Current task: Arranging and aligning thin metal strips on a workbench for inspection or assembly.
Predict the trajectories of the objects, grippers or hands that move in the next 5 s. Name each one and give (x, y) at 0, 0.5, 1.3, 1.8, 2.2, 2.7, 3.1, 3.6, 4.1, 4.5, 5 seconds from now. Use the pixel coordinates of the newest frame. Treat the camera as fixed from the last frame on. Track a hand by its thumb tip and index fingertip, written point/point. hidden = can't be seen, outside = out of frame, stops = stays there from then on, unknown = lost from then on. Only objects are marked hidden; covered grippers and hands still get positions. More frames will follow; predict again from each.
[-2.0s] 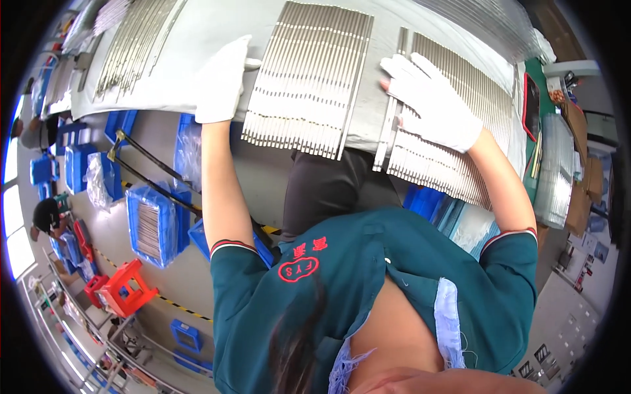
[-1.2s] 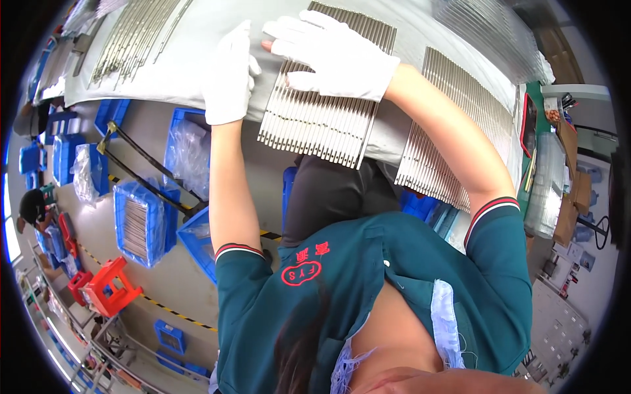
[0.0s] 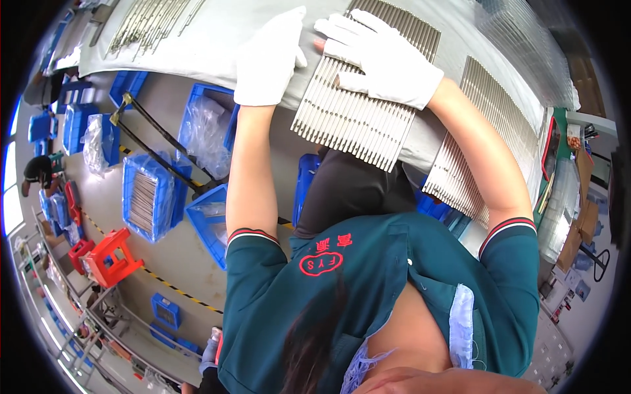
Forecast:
batch of thin metal rods: (363, 97) (366, 98) (369, 96) (369, 96) (369, 97) (370, 95) (373, 91) (374, 88) (376, 88) (387, 87) (409, 97)
left hand: (297, 31)/(302, 13) (295, 28)/(302, 15) (298, 33)/(303, 16) (295, 31)/(299, 17) (294, 33)/(301, 15) (292, 29)/(297, 12) (298, 34)/(301, 17) (302, 34)/(308, 17) (298, 32)/(301, 19) (288, 25)/(295, 12) (282, 19)/(287, 15)

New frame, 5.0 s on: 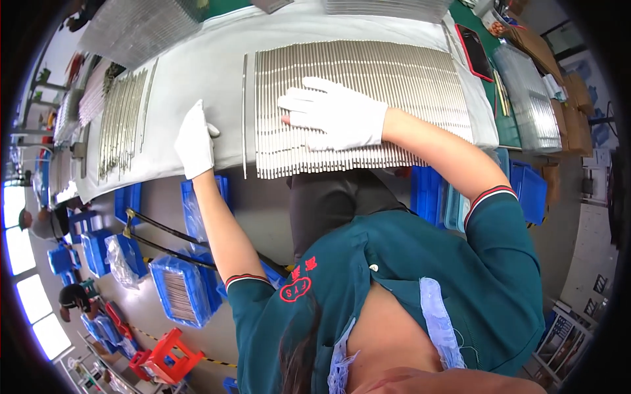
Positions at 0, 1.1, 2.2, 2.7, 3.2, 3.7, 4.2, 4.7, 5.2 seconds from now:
batch of thin metal rods: (308, 108) (301, 106) (301, 106) (301, 106) (301, 106) (301, 106) (296, 110) stops
brown sanding block: (271, 4) (271, 4) (271, 4) (271, 4) outside (379, 66) (479, 33) stops
left hand: (198, 110)/(203, 104) (284, 222)/(280, 210) (242, 200)/(240, 190) (248, 101)/(246, 94) (253, 100)/(253, 93) (253, 92)/(252, 86) (308, 179)/(284, 133) (293, 158)/(275, 124) (266, 127)/(274, 109)
right hand: (309, 144)/(286, 115) (364, 228)/(355, 214) (450, 25)/(453, 23) (297, 16)/outside (264, 7)/outside (393, 93)/(392, 55) (472, 46)/(485, 37) (472, 48)/(484, 41) (474, 48)/(487, 42)

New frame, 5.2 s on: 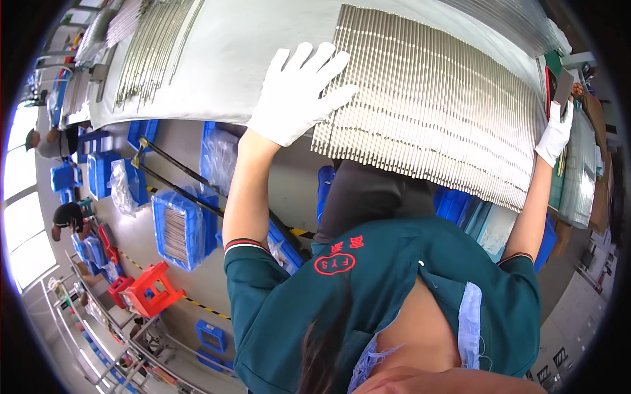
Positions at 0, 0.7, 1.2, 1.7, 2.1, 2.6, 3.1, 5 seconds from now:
batch of thin metal rods: (367, 87) (366, 87) (369, 89) (370, 89) (369, 87) (371, 88) (354, 85) (312, 70)
left hand: (330, 93)/(346, 75) (320, 99)/(338, 85) (347, 106)/(367, 89) (316, 100)/(338, 92) (327, 103)/(342, 94) (366, 110)/(382, 93) (345, 106)/(363, 94) (397, 122)/(409, 108)

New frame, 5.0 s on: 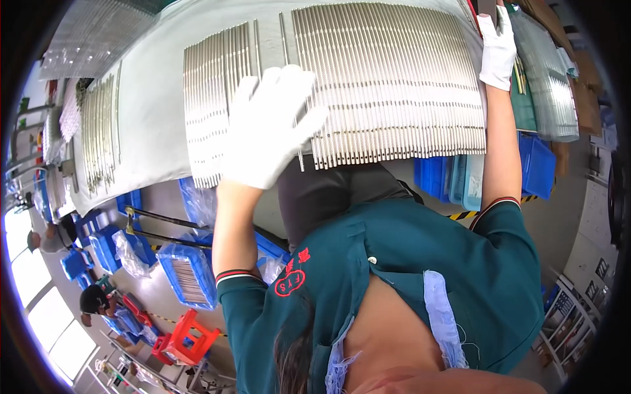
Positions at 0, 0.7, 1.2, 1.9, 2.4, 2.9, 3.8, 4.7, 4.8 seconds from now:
batch of thin metal rods: (394, 83) (394, 83) (394, 83) (394, 83) (401, 86) (414, 86) (410, 87) (444, 87) (444, 87)
left hand: (304, 118)/(309, 98) (288, 124)/(304, 102) (299, 118)/(298, 89) (326, 116)/(317, 81) (363, 109)/(352, 76) (397, 111)/(393, 70) (384, 107)/(381, 71) (375, 111)/(374, 67) (386, 111)/(381, 68)

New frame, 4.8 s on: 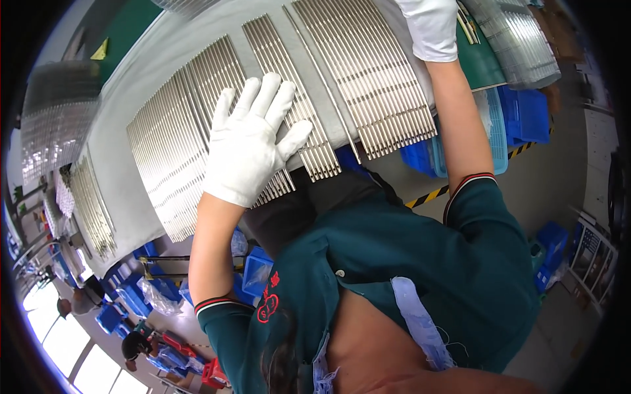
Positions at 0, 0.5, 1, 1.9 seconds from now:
left hand: (306, 125)/(287, 83) (303, 126)/(284, 82) (357, 107)/(347, 61) (340, 112)/(330, 67)

